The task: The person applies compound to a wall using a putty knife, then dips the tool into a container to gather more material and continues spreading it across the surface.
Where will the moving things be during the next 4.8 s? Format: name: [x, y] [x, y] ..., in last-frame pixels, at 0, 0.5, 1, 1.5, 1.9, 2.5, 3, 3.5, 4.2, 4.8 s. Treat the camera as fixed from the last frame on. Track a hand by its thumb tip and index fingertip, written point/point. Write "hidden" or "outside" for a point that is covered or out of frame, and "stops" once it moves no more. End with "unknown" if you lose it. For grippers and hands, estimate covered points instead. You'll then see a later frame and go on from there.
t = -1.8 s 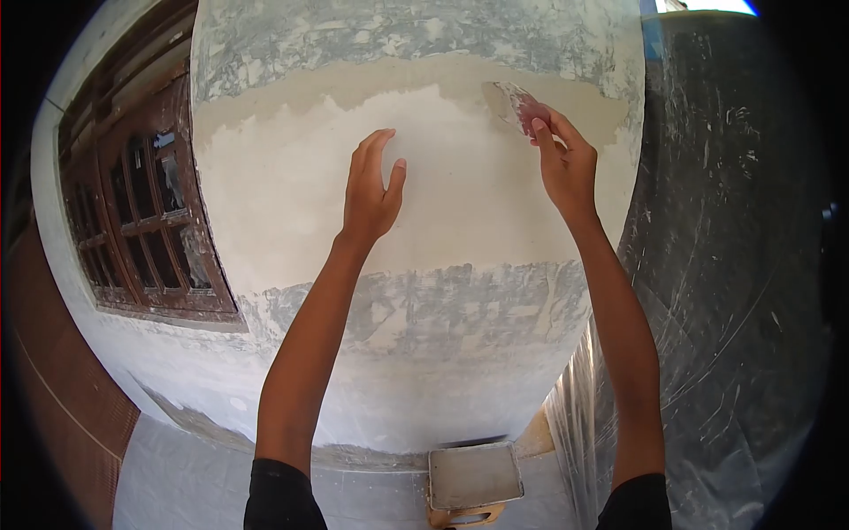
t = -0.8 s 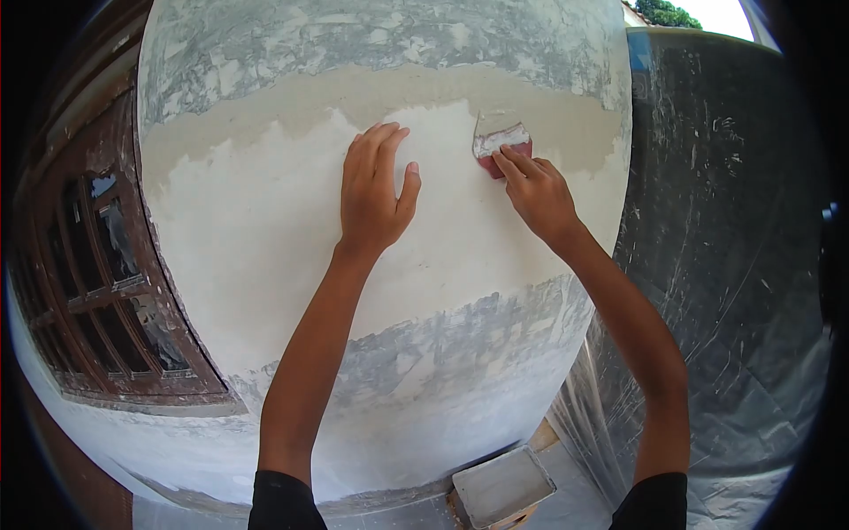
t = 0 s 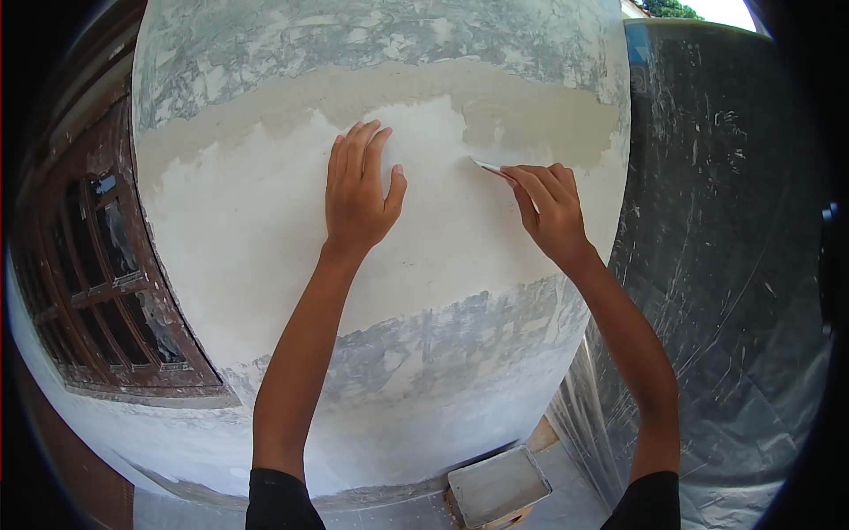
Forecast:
red putty knife: [494, 168] [527, 106] [533, 109] [528, 122] [546, 124] [537, 109] [503, 110] [547, 117] [543, 125] [537, 132]
right hand: [512, 187]/[510, 170] [536, 99]/[547, 82] [551, 104]/[565, 87] [534, 118]/[547, 98] [552, 117]/[566, 99] [548, 102]/[561, 83] [514, 105]/[526, 83] [556, 107]/[568, 95] [557, 119]/[568, 100] [550, 126]/[559, 105]

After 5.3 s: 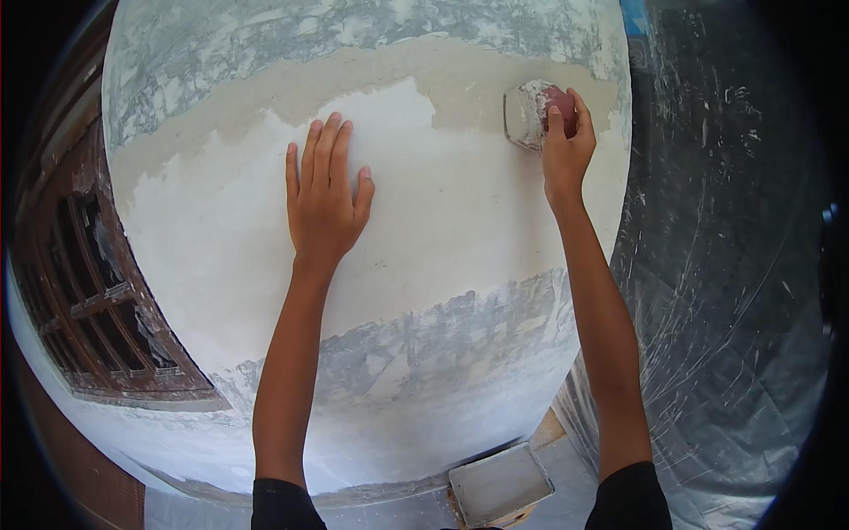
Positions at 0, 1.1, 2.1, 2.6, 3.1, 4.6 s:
red putty knife: [539, 114] [512, 104] [476, 91] [495, 98] [536, 104] [511, 108]
right hand: [542, 107]/[550, 88] [525, 94]/[535, 70] [493, 81]/[503, 53] [517, 90]/[528, 68] [541, 95]/[553, 78] [535, 98]/[543, 78]

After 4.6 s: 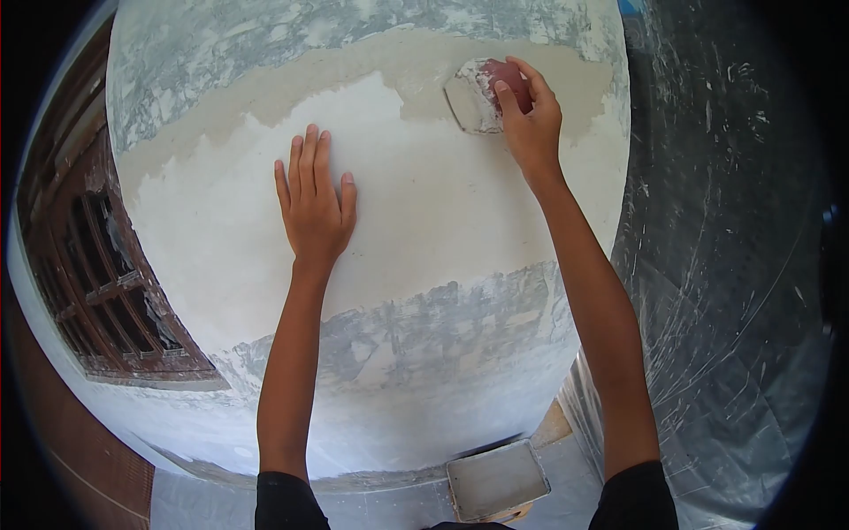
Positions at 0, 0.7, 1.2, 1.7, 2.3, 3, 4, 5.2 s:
red putty knife: [487, 94] [520, 98] [531, 89] [473, 85] [480, 73] [459, 62] [469, 60] [464, 87]
left hand: [340, 175]/[325, 132] [347, 189]/[332, 145] [349, 193]/[334, 151] [350, 196]/[336, 154] unknown
right hand: [510, 82]/[520, 61] [533, 89]/[541, 72] [544, 83]/[554, 66] [484, 77]/[491, 56] [487, 63]/[500, 46] [471, 44]/[481, 25] [476, 48]/[489, 31] [486, 74]/[496, 53]

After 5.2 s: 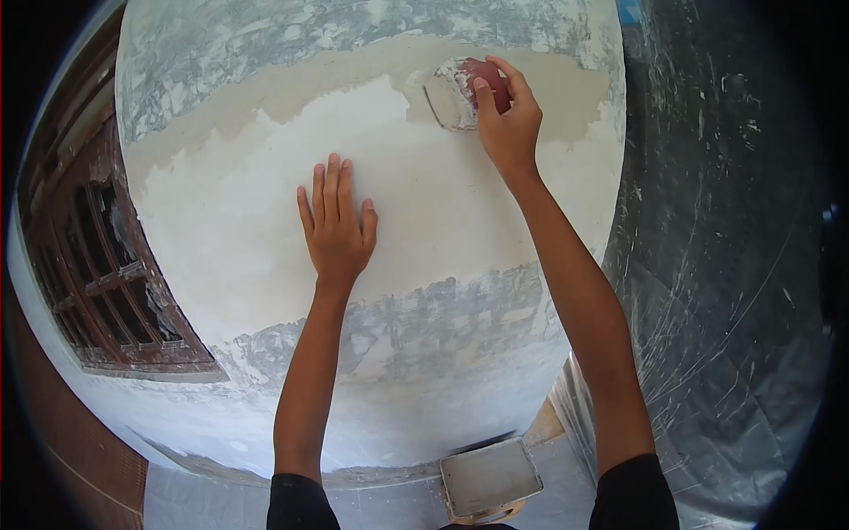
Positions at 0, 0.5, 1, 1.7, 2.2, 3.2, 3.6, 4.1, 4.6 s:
red putty knife: [467, 93] [514, 94] [513, 96] [541, 91] [525, 107] [539, 88] [518, 80] [506, 86] [545, 93]
right hand: [489, 80]/[499, 61] [518, 86]/[530, 72] [530, 90]/[539, 75] [559, 87]/[569, 77] [538, 100]/[547, 84] [546, 76]/[557, 62] [530, 69]/[541, 57] [518, 78]/[529, 62] [548, 84]/[559, 72]

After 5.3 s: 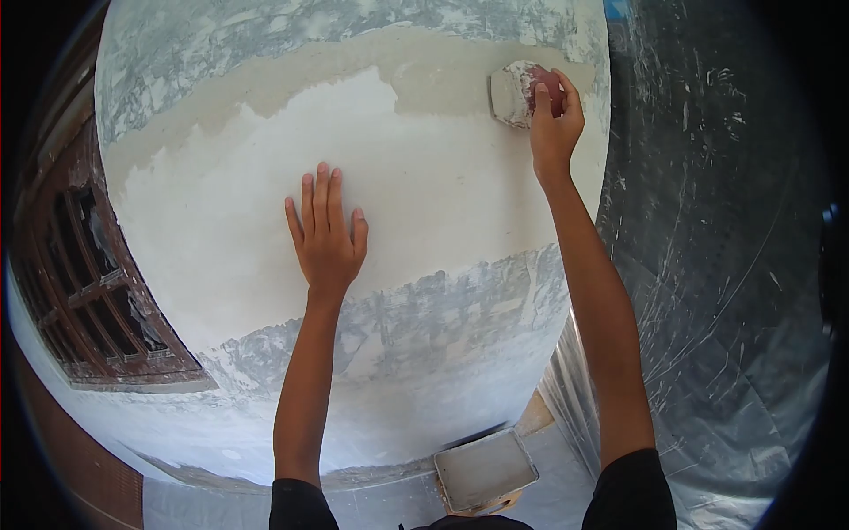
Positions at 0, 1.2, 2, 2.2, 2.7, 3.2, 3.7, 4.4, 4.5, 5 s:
red putty knife: [525, 94] [536, 82] [487, 78] [491, 85] [505, 95] [536, 103] [569, 127] [537, 342] [525, 372] [502, 470]
right hand: [539, 88]/[549, 73] [558, 80]/[567, 72] [492, 72]/[502, 55] [503, 77]/[508, 62] [519, 85]/[532, 73] [551, 96]/[562, 89] [584, 124]/[593, 119] [549, 333]/[547, 324] [536, 367]/[534, 359] [507, 466]/[506, 461]

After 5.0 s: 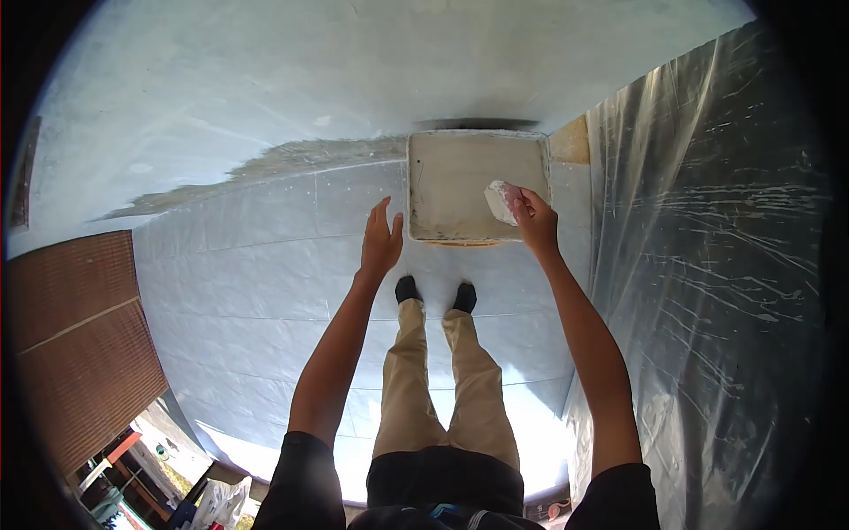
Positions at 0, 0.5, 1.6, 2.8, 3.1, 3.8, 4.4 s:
red putty knife: [505, 201] [508, 220] [525, 225] [519, 221] [524, 221] outside hidden
left hand: [397, 214]/[387, 197] [410, 234]/[400, 222] [410, 241]/[403, 231] [401, 247]/[396, 237] [396, 240]/[389, 229] outside unknown
right hand: [515, 199]/[516, 189] [519, 222]/[513, 214] [537, 221]/[525, 215] [519, 204]/[513, 200] [521, 204]/[518, 204] outside unknown

